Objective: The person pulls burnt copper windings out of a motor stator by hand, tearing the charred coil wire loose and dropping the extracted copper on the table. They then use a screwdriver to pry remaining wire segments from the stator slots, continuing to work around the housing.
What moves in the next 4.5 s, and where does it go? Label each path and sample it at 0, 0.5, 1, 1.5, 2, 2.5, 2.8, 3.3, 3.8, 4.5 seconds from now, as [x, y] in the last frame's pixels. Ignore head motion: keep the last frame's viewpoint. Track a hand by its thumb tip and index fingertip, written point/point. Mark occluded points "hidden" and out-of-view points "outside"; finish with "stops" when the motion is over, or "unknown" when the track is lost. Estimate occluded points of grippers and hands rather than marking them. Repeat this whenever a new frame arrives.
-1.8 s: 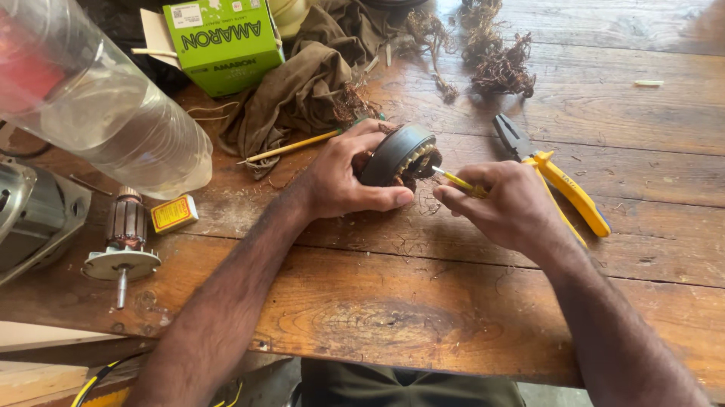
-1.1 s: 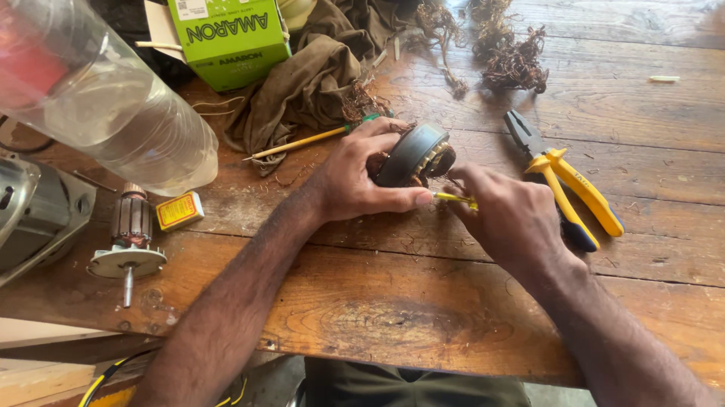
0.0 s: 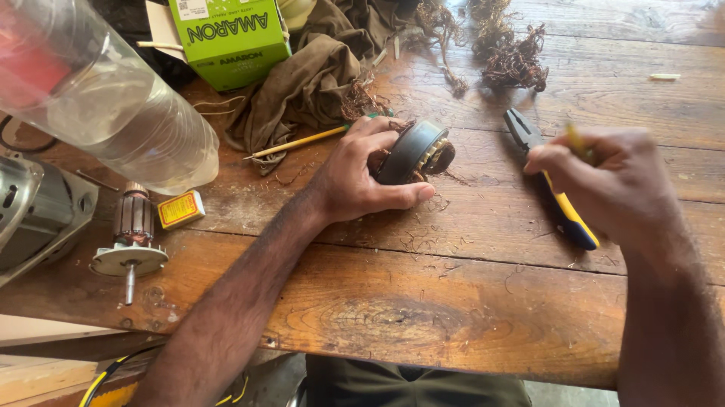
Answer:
small yellow-handled screwdriver: [579, 144] [535, 154] [551, 142] [469, 193] [452, 184] [444, 185] [441, 182] [450, 180] [447, 178] [457, 173]
left hand: [425, 198]/[409, 163] [422, 200]/[410, 156] [423, 202]/[409, 154] [419, 202]/[411, 174] [424, 196]/[415, 170] [428, 190]/[421, 164] [438, 195]/[417, 164] [412, 228]/[417, 146] [423, 215]/[427, 155] [422, 215]/[423, 153]
right hand: [537, 156]/[534, 167] [503, 152]/[501, 148] [510, 144]/[502, 145] [439, 199]/[444, 168] [430, 190]/[438, 167] [403, 234]/[421, 160] [398, 223]/[421, 163] [408, 223]/[419, 161] [405, 222]/[412, 162] [407, 221]/[420, 173]

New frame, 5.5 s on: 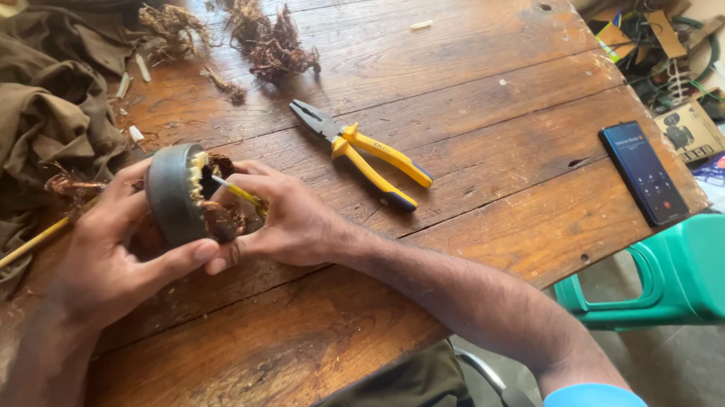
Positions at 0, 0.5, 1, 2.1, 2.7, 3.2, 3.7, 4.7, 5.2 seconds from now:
grey motor stator with copper windings: [185, 194] [188, 174] [181, 168] [159, 189] stops
small yellow-handled screwdriver: [244, 194] [290, 164] [298, 161] [263, 214] [224, 210] [226, 209] [260, 199] [258, 199] [225, 190]
left hand: [208, 261]/[197, 194] [159, 198]/[129, 142] [224, 215]/[127, 138] [188, 219]/[143, 151] [183, 216]/[138, 148] stops
right hand: [214, 273]/[216, 217] [243, 202]/[245, 163] [249, 185]/[252, 176] [245, 223]/[231, 204] [243, 225]/[230, 210] [246, 228]/[236, 214] [253, 208]/[241, 186] [244, 205]/[232, 190] [236, 200]/[228, 187]

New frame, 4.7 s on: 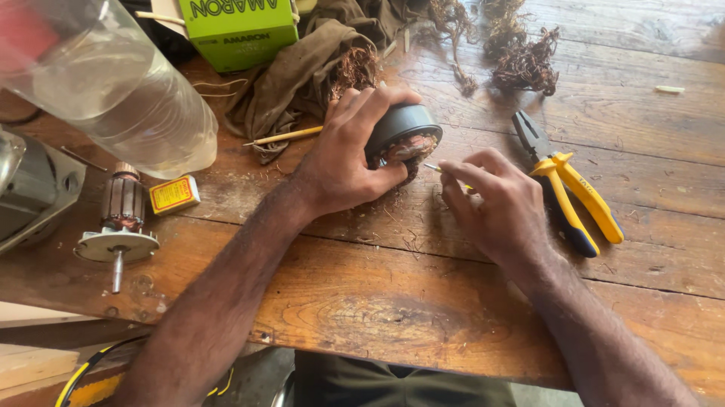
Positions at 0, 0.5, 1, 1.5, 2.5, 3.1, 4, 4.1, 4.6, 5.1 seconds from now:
small yellow-handled screwdriver: [459, 182] [434, 163] [469, 175] [438, 189] [429, 192] [471, 189] [454, 196] [461, 190] [431, 171] [443, 176]
right hand: [445, 181]/[441, 165] [439, 174]/[437, 161] [448, 179]/[433, 173] [415, 170]/[423, 164] [418, 175]/[427, 165] [439, 191]/[454, 162] [439, 194]/[427, 168] [441, 190]/[429, 167] [438, 177]/[435, 168] [437, 179]/[436, 173]

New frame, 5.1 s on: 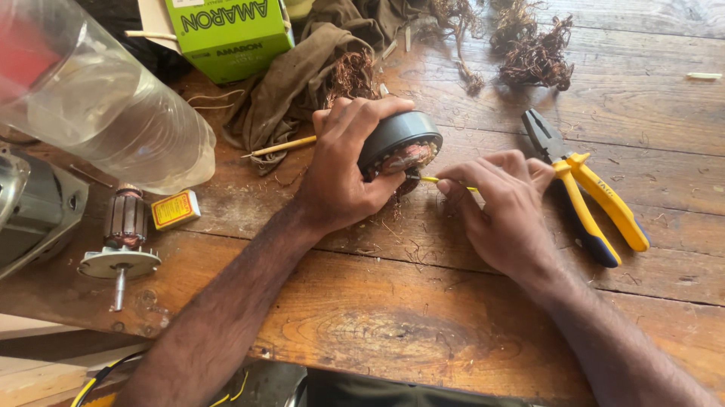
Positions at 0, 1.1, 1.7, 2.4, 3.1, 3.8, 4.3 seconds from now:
small yellow-handled screwdriver: [447, 183] [443, 192] [447, 203] [441, 198] [460, 200] [447, 218] [431, 195]
right hand: [441, 186]/[441, 180] [435, 201]/[433, 179] [431, 207]/[431, 183] [428, 201]/[430, 182] [447, 206]/[445, 182] [435, 232]/[428, 204] [441, 211]/[440, 201]

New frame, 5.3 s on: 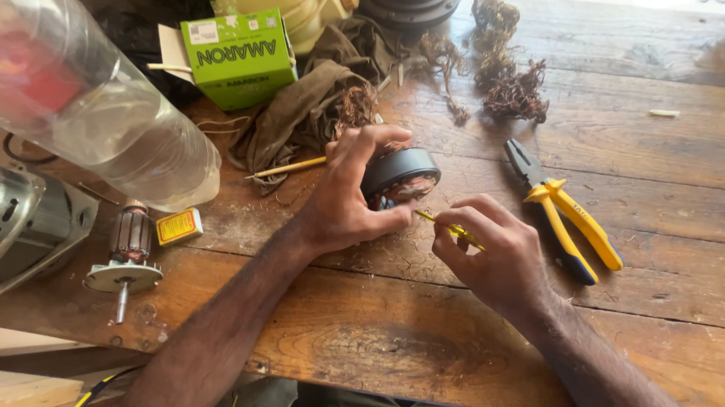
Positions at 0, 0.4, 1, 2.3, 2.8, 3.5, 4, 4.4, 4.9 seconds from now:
grey motor stator with copper windings: [401, 176] [397, 181] [414, 175] [403, 177] [404, 176] [400, 187] [402, 181] [404, 179] [420, 177]
small yellow-handled screwdriver: [453, 230] [455, 229] [434, 218] [436, 221] [431, 217] [430, 220] [431, 218] [440, 224] [448, 223]
left hand: [409, 208]/[404, 139] [344, 126]/[343, 171] [395, 165]/[397, 165] [394, 185]/[380, 185] [395, 195]/[387, 182] [390, 217]/[394, 171] [393, 208]/[384, 160] [404, 197]/[392, 118] [416, 211]/[423, 141]

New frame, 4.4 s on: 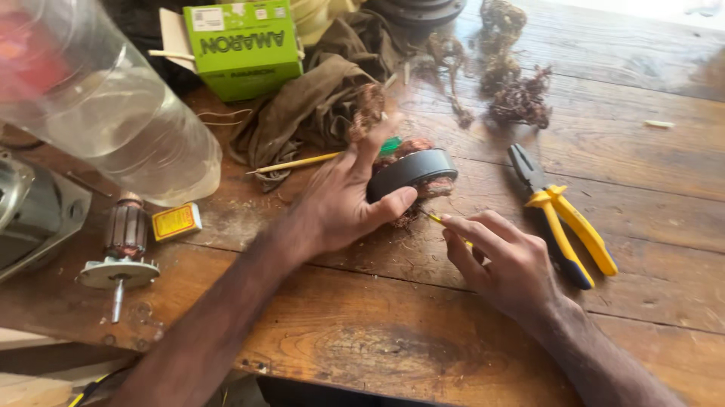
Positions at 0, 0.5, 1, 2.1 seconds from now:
grey motor stator with copper windings: [411, 176] [428, 175] [424, 177] [422, 179]
left hand: [411, 195]/[400, 112] [421, 210]/[433, 138] [414, 221]/[424, 144] [427, 230]/[423, 143]

